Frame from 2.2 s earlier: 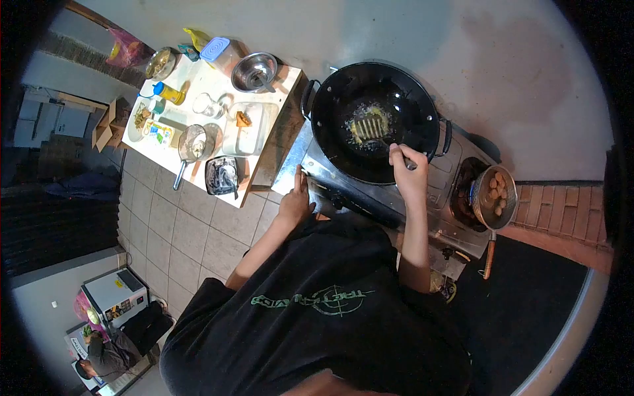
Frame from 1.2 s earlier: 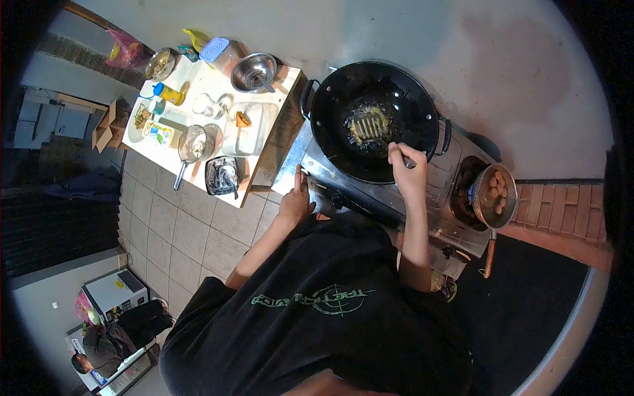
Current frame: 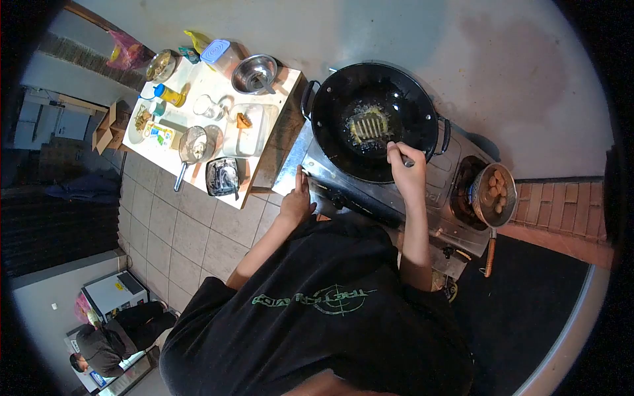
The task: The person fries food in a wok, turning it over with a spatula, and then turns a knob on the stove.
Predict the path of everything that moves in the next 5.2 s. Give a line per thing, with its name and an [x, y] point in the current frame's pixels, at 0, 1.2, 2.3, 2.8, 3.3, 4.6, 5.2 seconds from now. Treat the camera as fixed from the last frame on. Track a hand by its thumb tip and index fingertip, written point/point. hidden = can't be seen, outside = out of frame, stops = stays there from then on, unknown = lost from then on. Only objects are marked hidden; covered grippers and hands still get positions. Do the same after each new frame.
slotted metal spatula: hidden [382, 141] [409, 136] [404, 148] [408, 141] [407, 137] [409, 142]

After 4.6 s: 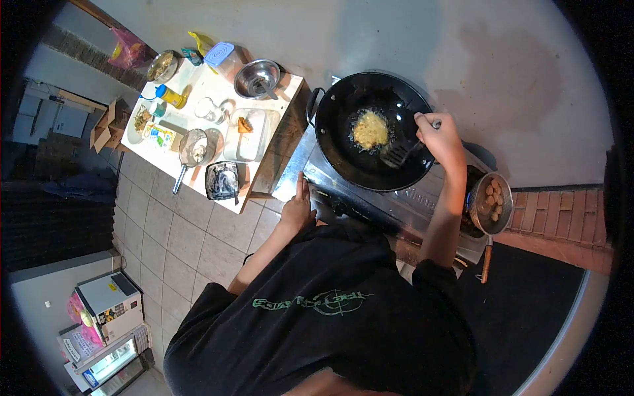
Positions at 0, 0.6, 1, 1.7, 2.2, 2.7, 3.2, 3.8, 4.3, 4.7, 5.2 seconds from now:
slotted metal spatula: [410, 147] [411, 151] [413, 146] [412, 129] [418, 133] [416, 129] [414, 130] [414, 131] [418, 140] [418, 151] [411, 151]
right hand: [417, 115]/[421, 135] [420, 116]/[426, 135] [419, 117]/[427, 133] [416, 113]/[421, 118] [420, 112]/[425, 118] [419, 114]/[422, 123] [419, 115]/[425, 128] [422, 114]/[425, 123] [423, 114]/[425, 125] [423, 119]/[428, 136] [423, 119]/[428, 142]

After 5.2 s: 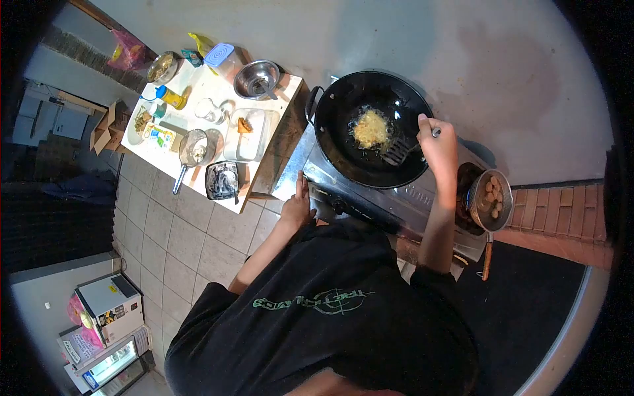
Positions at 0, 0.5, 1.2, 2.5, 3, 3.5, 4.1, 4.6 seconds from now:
slotted metal spatula: [410, 148] [407, 146] [402, 135] [401, 157] [372, 168] [385, 160] [373, 160] [372, 160]
left hand: [315, 212]/[303, 180] [315, 212]/[303, 179] [317, 212]/[303, 180] [305, 210]/[302, 178] [290, 212]/[299, 179] [291, 210]/[304, 187] [297, 224]/[307, 201] [302, 247]/[310, 232]
right hand: [421, 115]/[427, 138] [415, 118]/[418, 131] [420, 117]/[423, 126] [431, 165]/[425, 166] [397, 194]/[385, 202] [398, 179]/[390, 180] [385, 195]/[397, 192] [437, 268]/[452, 267]

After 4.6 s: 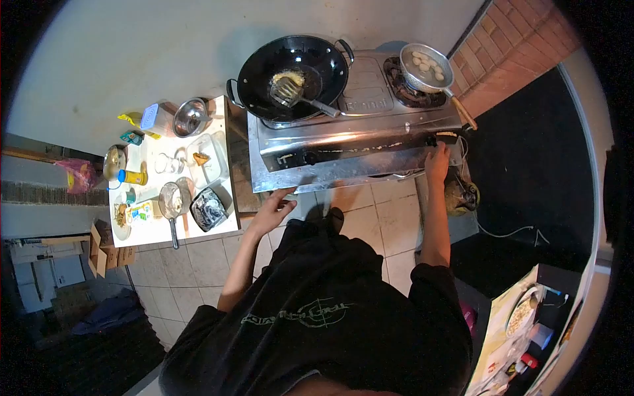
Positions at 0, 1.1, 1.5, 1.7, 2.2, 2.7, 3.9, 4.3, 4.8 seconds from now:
slotted metal spatula: [302, 99] [302, 99] [302, 99] [302, 99] [302, 99] [302, 99] [300, 98] [297, 88] [292, 80]
left hand: [295, 203]/[295, 189] [300, 209]/[300, 197] [299, 209]/[299, 197] [299, 211]/[299, 198] [297, 212]/[297, 199] [286, 200]/[284, 193] [265, 148]/[257, 155] [265, 145]/[258, 153] [255, 147]/[255, 150]
right hand: [430, 152]/[441, 141] [434, 144]/[435, 143] [434, 145]/[435, 143] [433, 145]/[434, 142] [433, 144]/[437, 139] [410, 158]/[410, 161] [328, 103]/[329, 102] [313, 88]/[318, 82] [297, 61]/[302, 64]

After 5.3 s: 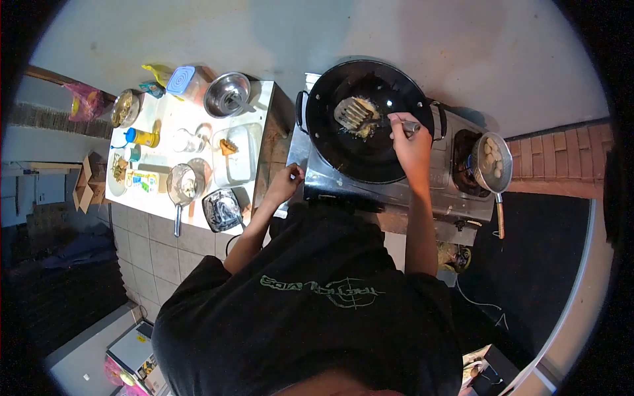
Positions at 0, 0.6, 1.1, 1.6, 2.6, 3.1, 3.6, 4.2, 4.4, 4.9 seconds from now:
slotted metal spatula: [373, 121] [410, 132] [411, 128] [412, 134] [409, 136] [411, 137] [407, 132] stops
right hand: [395, 116]/[394, 121] [422, 118]/[426, 123] [429, 114]/[433, 121] [429, 118]/[432, 121] [427, 123]/[430, 128] [431, 125]/[432, 129] [428, 125]/[429, 129] stops

